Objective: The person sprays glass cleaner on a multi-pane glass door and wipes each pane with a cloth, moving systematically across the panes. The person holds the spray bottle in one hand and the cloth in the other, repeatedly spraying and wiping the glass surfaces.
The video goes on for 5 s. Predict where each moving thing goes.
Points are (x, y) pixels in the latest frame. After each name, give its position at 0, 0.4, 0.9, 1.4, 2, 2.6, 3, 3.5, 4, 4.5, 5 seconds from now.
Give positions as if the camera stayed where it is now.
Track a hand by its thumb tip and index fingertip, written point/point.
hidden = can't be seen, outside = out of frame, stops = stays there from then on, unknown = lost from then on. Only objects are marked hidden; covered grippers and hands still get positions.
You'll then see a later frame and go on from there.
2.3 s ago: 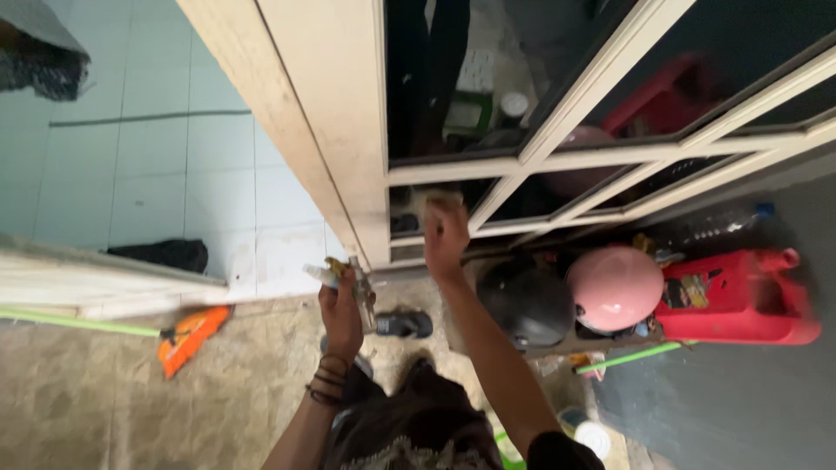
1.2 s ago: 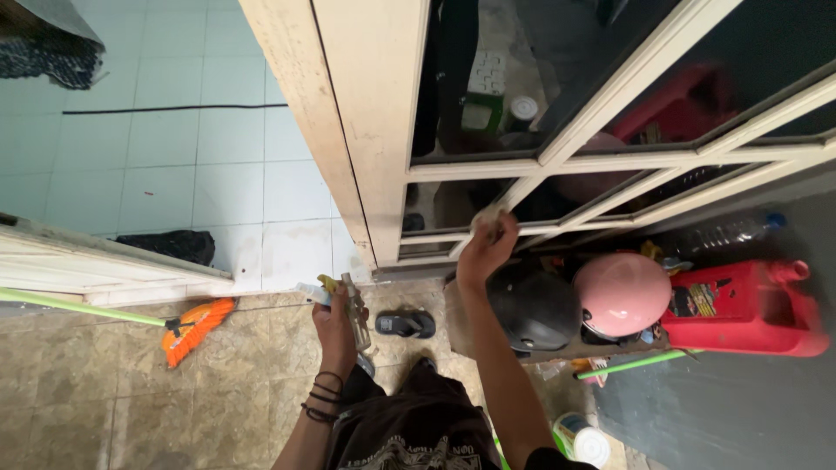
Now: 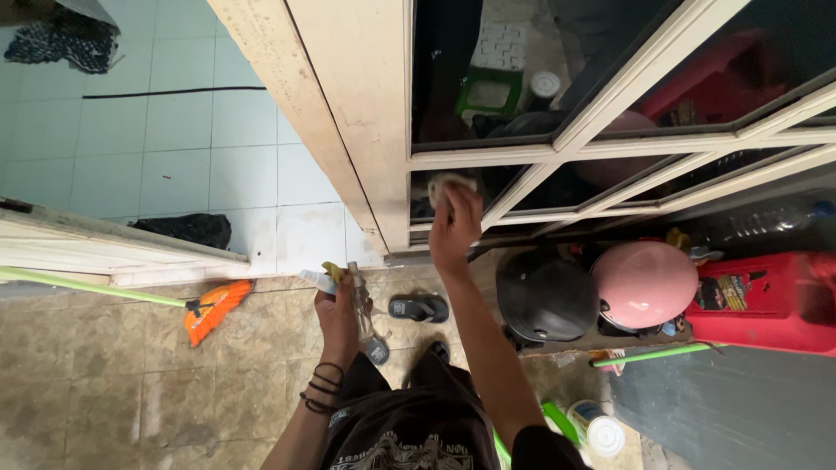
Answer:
beige wiping cloth: (448, 191) (433, 198) (422, 228) (448, 266) (464, 283) (482, 241) (496, 190) (493, 188) (483, 201) (485, 218) (486, 204)
small white spray bottle with blue label: (319, 281) (319, 284) (321, 282) (358, 279) (383, 286) (359, 281) (353, 276) (353, 246) (356, 251) stops
clear spray bottle: (361, 300) (361, 307) (362, 304) (394, 315) (410, 330) (392, 320) (387, 311) (385, 285) (386, 288) stops
small yellow sponge: (333, 272) (333, 275) (334, 274) (375, 273) (403, 283) (377, 276) (373, 271) (374, 240) (374, 245) stops
left hand: (346, 275)/(354, 279) (345, 278)/(352, 282) (349, 280)/(356, 282) (390, 282)/(394, 277) (411, 298)/(422, 281) (386, 285)/(393, 270) (379, 279)/(387, 264) (380, 251)/(387, 241) (382, 253)/(389, 243) stops
right hand: (443, 196)/(444, 185) (421, 210)/(411, 202) (427, 235)/(420, 226) (472, 261)/(454, 250) (474, 279)/(465, 270) (502, 245)/(494, 226) (499, 184)/(519, 186) (475, 186)/(506, 175) (477, 191)/(488, 188) (478, 223)/(483, 214) (486, 206)/(489, 197)

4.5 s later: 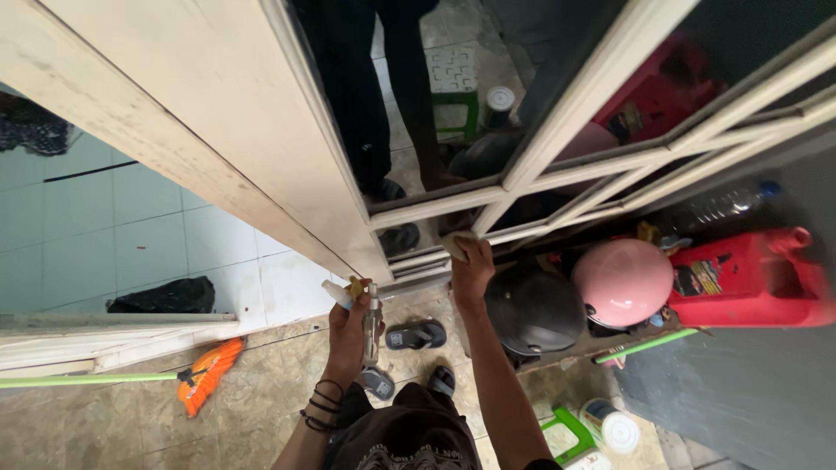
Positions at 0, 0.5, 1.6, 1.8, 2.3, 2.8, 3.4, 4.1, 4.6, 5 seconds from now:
beige wiping cloth: (460, 243) (458, 230) (437, 241) (434, 252) (445, 237) (420, 241) (426, 250) (395, 251) (403, 257) (390, 234)
small white spray bottle with blue label: (338, 294) (334, 298) (339, 298) (333, 297) (316, 295) (329, 285) (315, 299) (309, 308) (293, 316) (298, 314)
clear spray bottle: (371, 329) (372, 331) (373, 329) (369, 326) (352, 326) (366, 317) (352, 328) (348, 332) (335, 339) (338, 337)
small yellow sponge: (355, 287) (353, 291) (357, 289) (349, 290) (333, 287) (347, 277) (332, 290) (324, 300) (310, 305) (314, 304)
left hand: (363, 297)/(370, 286) (363, 298)/(368, 284) (366, 297)/(371, 288) (361, 295)/(364, 285) (344, 293)/(348, 282) (358, 284)/(362, 274) (343, 299)/(348, 289) (335, 302)/(341, 291) (321, 312)/(328, 301) (325, 311)/(331, 299)
right hand: (454, 248)/(457, 239) (458, 231)/(459, 223) (435, 241)/(438, 235) (437, 253)/(434, 246) (445, 237)/(453, 231) (417, 242)/(420, 237) (426, 249)/(427, 241) (395, 258)/(390, 248) (398, 256)/(399, 251) (386, 233)/(394, 224)

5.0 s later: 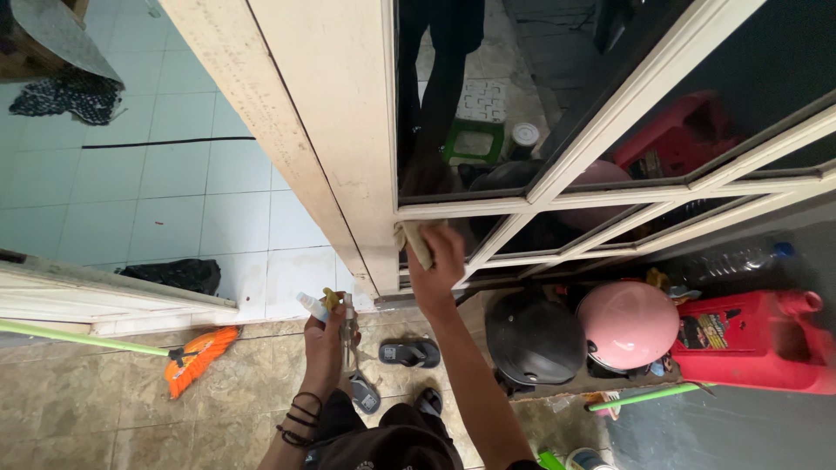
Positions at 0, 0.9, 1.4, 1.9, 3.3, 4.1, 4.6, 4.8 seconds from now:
beige wiping cloth: (414, 239) (429, 268) (463, 243) (448, 255) (447, 276) (460, 269) (418, 272) (430, 285)
small white spray bottle with blue label: (313, 307) (316, 310) (331, 308) (338, 299) (340, 328) (323, 324) (318, 328) (328, 332)
clear spray bottle: (349, 334) (352, 336) (365, 333) (370, 327) (371, 359) (355, 348) (353, 355) (365, 363)
small yellow sponge: (330, 299) (333, 302) (348, 302) (355, 293) (355, 320) (338, 315) (333, 321) (346, 325)
left hand: (340, 307)/(346, 298) (343, 306)/(348, 298) (356, 309)/(363, 301) (363, 302)/(368, 293) (363, 329)/(370, 318) (347, 320)/(355, 318) (343, 323)/(350, 323) (354, 332)/(361, 326)
right hand: (410, 237)/(419, 230) (437, 269)/(445, 258) (462, 241)/(474, 230) (445, 259)/(444, 248) (456, 283)/(449, 270) (455, 258)/(464, 258) (421, 272)/(424, 260) (443, 293)/(440, 275)

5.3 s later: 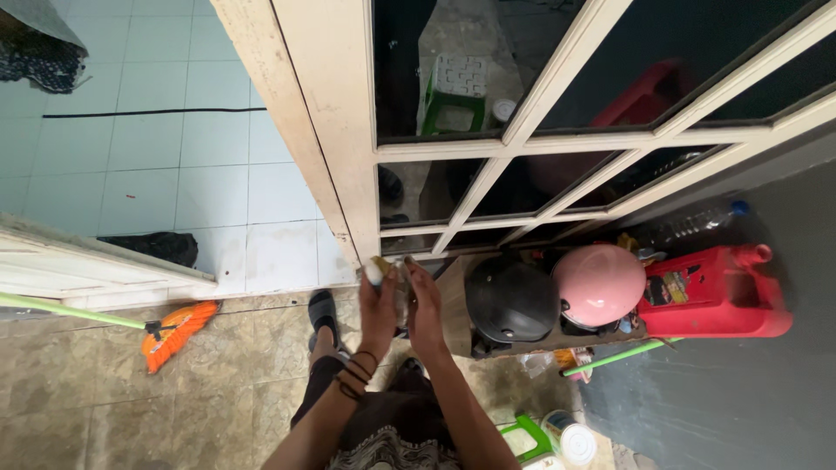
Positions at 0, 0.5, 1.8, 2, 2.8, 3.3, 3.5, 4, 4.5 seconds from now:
beige wiping cloth: (404, 277) (419, 279) (372, 266) (356, 272) (414, 283) (420, 292) (426, 287) (423, 287) (414, 280)
small white spray bottle with blue label: (374, 272) (390, 270) (344, 234) (335, 241) (385, 245) (399, 256) (413, 264) (431, 259) (430, 252)
clear spray bottle: (400, 295) (416, 288) (387, 275) (373, 284) (438, 271) (437, 282) (427, 286) (445, 275) hidden
small yellow sponge: (384, 266) (399, 262) (357, 230) (349, 243) (401, 251) (413, 259) (402, 266) (386, 259) (395, 268)
left hand: (390, 274)/(384, 262) (405, 272)/(403, 259) (354, 242)/(362, 238) (333, 243)/(352, 242) (388, 254)/(398, 246) (394, 263)/(400, 258) (407, 268)/(411, 259) (389, 263)/(401, 260) (397, 270)/(411, 264)
right hand: (416, 276)/(409, 261) (415, 276)/(415, 257) (388, 253)/(384, 249) (363, 255)/(365, 254) (422, 275)/(415, 264) (414, 277)/(415, 274) (411, 278)/(415, 263) (425, 266)/(423, 266) (428, 258)/(427, 248)

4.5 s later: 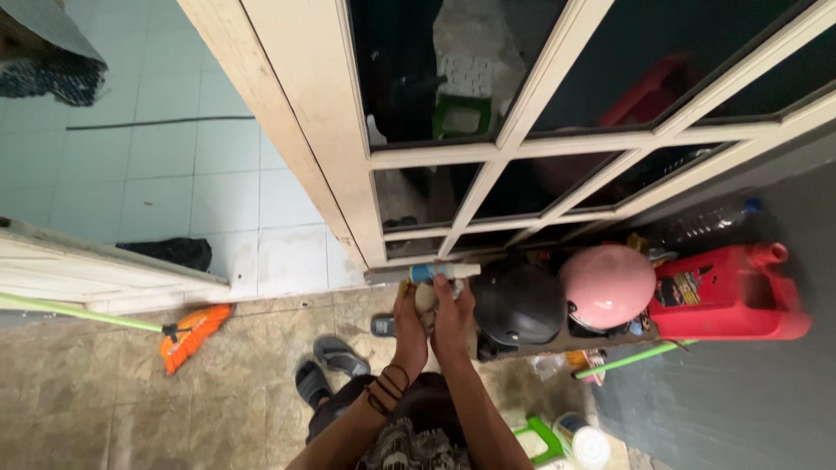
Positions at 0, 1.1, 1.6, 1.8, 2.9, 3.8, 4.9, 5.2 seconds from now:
beige wiping cloth: (426, 299) (375, 295) (367, 296) (366, 297) (362, 297) (378, 298) (469, 288) (501, 294)
small white spray bottle with blue label: (441, 272) (465, 280) (448, 272) (450, 268) hidden (414, 295) (494, 276) (521, 274)
clear spray bottle: hidden (385, 309) (374, 313) (375, 312) (369, 312) (385, 313) (482, 303) (506, 303)
small yellow sponge: (406, 286) (348, 293) (338, 294) (337, 295) (333, 295) (351, 293) (443, 285) (445, 268)
left hand: (408, 288)/(422, 281) (356, 301)/(358, 295) (354, 307)/(350, 293) (356, 312)/(349, 297) (347, 310)/(343, 297) (350, 299)/(359, 290) (446, 284)/(449, 282) (442, 272)/(437, 268)
right hand: (440, 278)/(438, 267) (486, 265)/(455, 282) (474, 255)/(447, 266) (464, 250)/(445, 266) (422, 266)/(425, 285) (416, 286)/(408, 289) (486, 281)/(475, 277) (513, 283)/(507, 275)

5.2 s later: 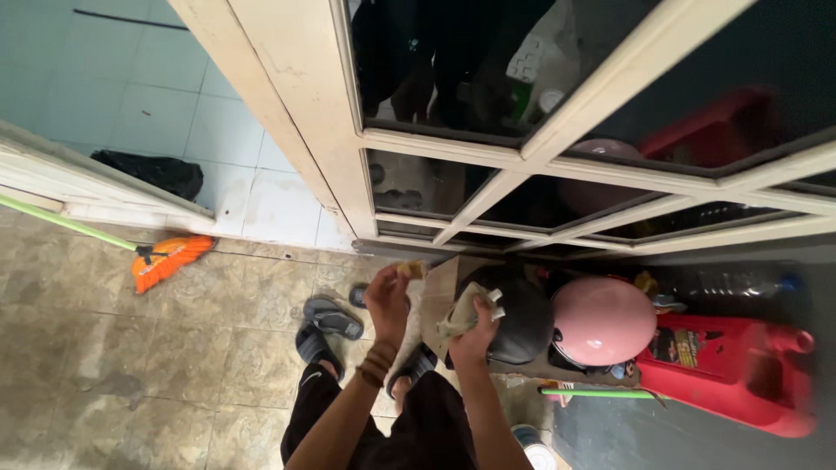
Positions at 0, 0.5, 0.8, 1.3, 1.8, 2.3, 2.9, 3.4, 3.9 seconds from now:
small yellow sponge: (410, 270) (398, 215) (394, 210) (394, 200) (381, 194) (391, 197) (420, 202) (399, 200) (396, 204)
left hand: (404, 275)/(402, 268) (396, 216)/(390, 223) (402, 213)/(388, 208) (439, 220)/(406, 195) (419, 218)/(399, 190) (426, 226)/(407, 197) (442, 235)/(431, 202) (423, 233)/(406, 205) (398, 207)/(391, 206)

